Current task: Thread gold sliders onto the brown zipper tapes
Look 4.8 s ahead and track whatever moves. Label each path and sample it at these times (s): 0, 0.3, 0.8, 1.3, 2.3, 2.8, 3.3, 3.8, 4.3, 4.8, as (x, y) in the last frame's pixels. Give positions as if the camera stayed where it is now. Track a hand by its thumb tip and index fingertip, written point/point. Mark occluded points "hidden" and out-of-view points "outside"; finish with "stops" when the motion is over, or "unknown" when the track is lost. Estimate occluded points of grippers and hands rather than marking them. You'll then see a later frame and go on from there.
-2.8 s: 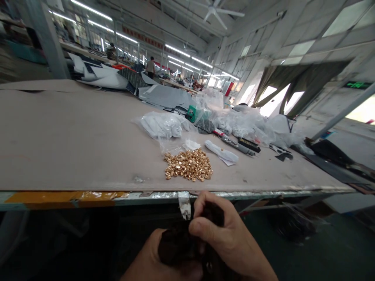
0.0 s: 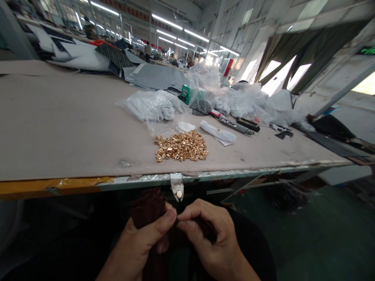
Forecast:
bundle of plain brown zipper tapes: (148, 209) (151, 209) (148, 197) (151, 193) (150, 191) (157, 202) (144, 199) (144, 200) (144, 202) (149, 204)
bundle of brown zippers with sliders: (206, 229) (205, 215) (205, 198) (200, 193) (193, 180) (194, 169) (184, 190) (185, 190) (199, 194) (204, 225)
brown zipper tape: (176, 237) (179, 240) (179, 231) (178, 223) (180, 213) hidden hidden hidden hidden hidden
gold zipper slider: hidden hidden hidden hidden hidden hidden hidden hidden (176, 193) (178, 206)
left hand: (178, 207)/(174, 216) (180, 213)/(173, 227) (176, 203)/(170, 218) (182, 199)/(177, 206) (176, 186)/(169, 211) (187, 203)/(178, 211) (172, 201)/(165, 210) (172, 201)/(166, 209) (173, 204)/(168, 213) (173, 207)/(173, 214)
right hand: (180, 223)/(176, 227) (176, 222)/(182, 212) (188, 200)/(195, 206) (182, 199)/(188, 207) (180, 171)/(181, 180) (170, 174)/(179, 179) (154, 160)/(162, 162) (151, 156)/(159, 157) (176, 191)/(177, 199) (180, 215)/(181, 217)

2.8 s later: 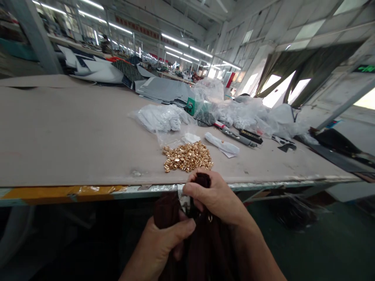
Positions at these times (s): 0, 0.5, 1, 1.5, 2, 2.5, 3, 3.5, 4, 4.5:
bundle of plain brown zipper tapes: (166, 212) (154, 209) (154, 210) (154, 212) (158, 214) (159, 216) (168, 225) (156, 220) (158, 215) (159, 209)
bundle of brown zippers with sliders: (202, 182) (191, 201) (192, 201) (208, 206) (213, 238) (207, 219) (205, 232) (216, 222) (214, 242) (212, 214)
gold zipper slider: hidden hidden hidden (185, 204) (186, 217) (187, 211) (187, 206) stops
left hand: (195, 215)/(186, 223) (181, 213)/(173, 221) (181, 212)/(174, 220) (181, 216)/(176, 225) (181, 219)/(181, 226) (186, 224)/(182, 226) (199, 245)/(190, 233) (186, 221)/(178, 211) (183, 216)/(178, 231) (186, 215)/(182, 232)
right hand: (180, 186)/(188, 191) (163, 170)/(169, 173) (160, 166)/(167, 167) (186, 203)/(185, 210) (189, 227)/(190, 229) (184, 215)/(185, 213) (172, 249)/(184, 233) (190, 222)/(192, 224) (192, 233)/(187, 234) (196, 214)/(200, 224)

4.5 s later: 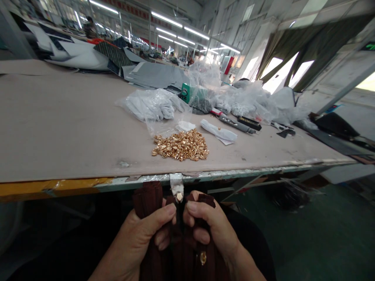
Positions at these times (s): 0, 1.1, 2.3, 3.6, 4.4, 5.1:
bundle of plain brown zipper tapes: (148, 201) (152, 193) hidden (148, 192) (147, 194) (145, 194)
bundle of brown zippers with sliders: (206, 202) (199, 195) (201, 195) stops
brown zipper tape: (180, 236) (178, 228) (177, 223) stops
right hand: (188, 204)/(194, 213) (183, 200)/(188, 209) (180, 195)/(185, 208) (180, 197)/(187, 207) (178, 197)/(188, 203) (180, 200)/(190, 207)

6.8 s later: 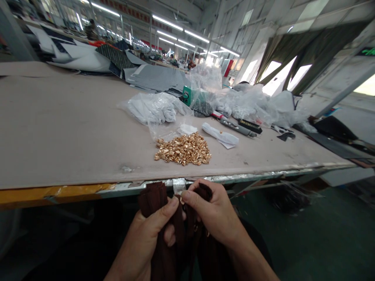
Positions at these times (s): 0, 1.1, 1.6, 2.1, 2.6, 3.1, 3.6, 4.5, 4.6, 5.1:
bundle of plain brown zipper tapes: (152, 200) (157, 200) (158, 199) (155, 201) (150, 201) (151, 201) (152, 200) (149, 197) (152, 198) (166, 212)
bundle of brown zippers with sliders: (203, 193) (204, 215) (204, 221) (204, 223) (209, 202) (208, 200) (208, 193) (199, 164) (200, 165) (213, 187)
brown zipper tape: (183, 225) (182, 210) (183, 210) (184, 227) (183, 229) (183, 229) (184, 225) (183, 213) (184, 215) hidden
left hand: (179, 197)/(181, 217) (189, 203)/(186, 208) (187, 202)/(184, 207) (187, 204)/(181, 207) (187, 204)/(174, 216) (184, 203)/(174, 215) (182, 198)/(174, 216) (176, 192)/(167, 226) (181, 194)/(175, 216) (196, 219)/(189, 220)
right hand: (182, 192)/(189, 203) (180, 229)/(179, 231) (179, 240)/(168, 242) (180, 247)/(188, 243) (187, 200)/(189, 209) (186, 199)/(190, 209) (185, 192)/(191, 203) (180, 158)/(184, 166) (178, 162)/(179, 167) (189, 186)/(195, 197)

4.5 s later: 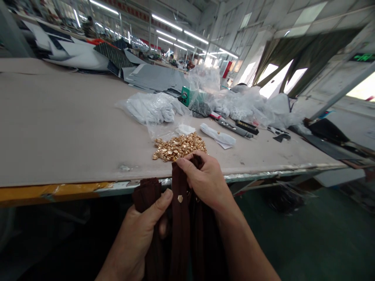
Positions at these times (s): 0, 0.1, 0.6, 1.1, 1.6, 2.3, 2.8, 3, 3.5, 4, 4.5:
bundle of plain brown zipper tapes: (147, 196) (150, 196) (164, 210) (151, 205) (149, 205) (144, 208) (150, 211) (157, 215) (160, 216) (149, 216) (154, 212)
bundle of brown zippers with sliders: (197, 163) (197, 164) (210, 186) (194, 192) (193, 200) (202, 212) (196, 197) (202, 210) (200, 221) (209, 216) (211, 229)
gold zipper slider: hidden hidden hidden hidden (168, 163) (178, 206) (180, 202) stops
left hand: (174, 191)/(165, 224) (178, 193)/(173, 215) (193, 217)/(186, 219) (179, 205)/(173, 217) (177, 205)/(172, 217) (176, 210)/(170, 217) (180, 225)/(170, 220) (185, 232)/(174, 222) (194, 237)/(184, 214) (182, 213)/(173, 214) (181, 213)/(175, 230)
right hand: (178, 157)/(182, 166) (176, 162)/(177, 166) (186, 185)/(193, 195) (176, 162)/(182, 168) (171, 163)/(166, 163) (176, 210)/(178, 208) (172, 206)/(178, 200) (171, 215)/(175, 202) (170, 229)/(178, 220) (184, 215)/(182, 215) (187, 225)/(184, 225)

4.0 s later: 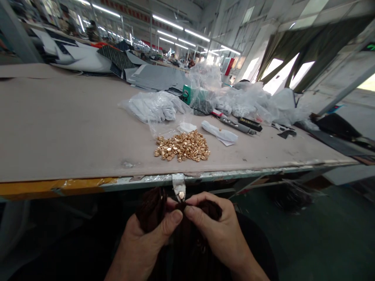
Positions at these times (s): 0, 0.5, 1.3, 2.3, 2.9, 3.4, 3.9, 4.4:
bundle of plain brown zipper tapes: (151, 210) (156, 206) (153, 197) (153, 193) (153, 191) (165, 204) (152, 199) (150, 199)
bundle of brown zippers with sliders: (210, 211) (211, 223) (206, 200) (203, 192) (196, 168) (195, 176) (194, 203) (194, 203)
brown zipper tape: (182, 232) (182, 235) (181, 229) (181, 220) (181, 206) hidden hidden hidden
left hand: (182, 207)/(174, 208) (182, 207)/(176, 224) (180, 202)/(174, 217) (182, 194)/(176, 205) (178, 188)/(173, 209) (192, 209)/(187, 214) (178, 200)/(174, 207) (175, 200)/(172, 207)
right hand: (184, 209)/(183, 209) (187, 218)/(184, 218) (187, 202)/(196, 209) (183, 192)/(190, 203) (183, 165)/(189, 174) (175, 179)/(184, 181) (164, 161)/(168, 165) (171, 160)/(170, 160)

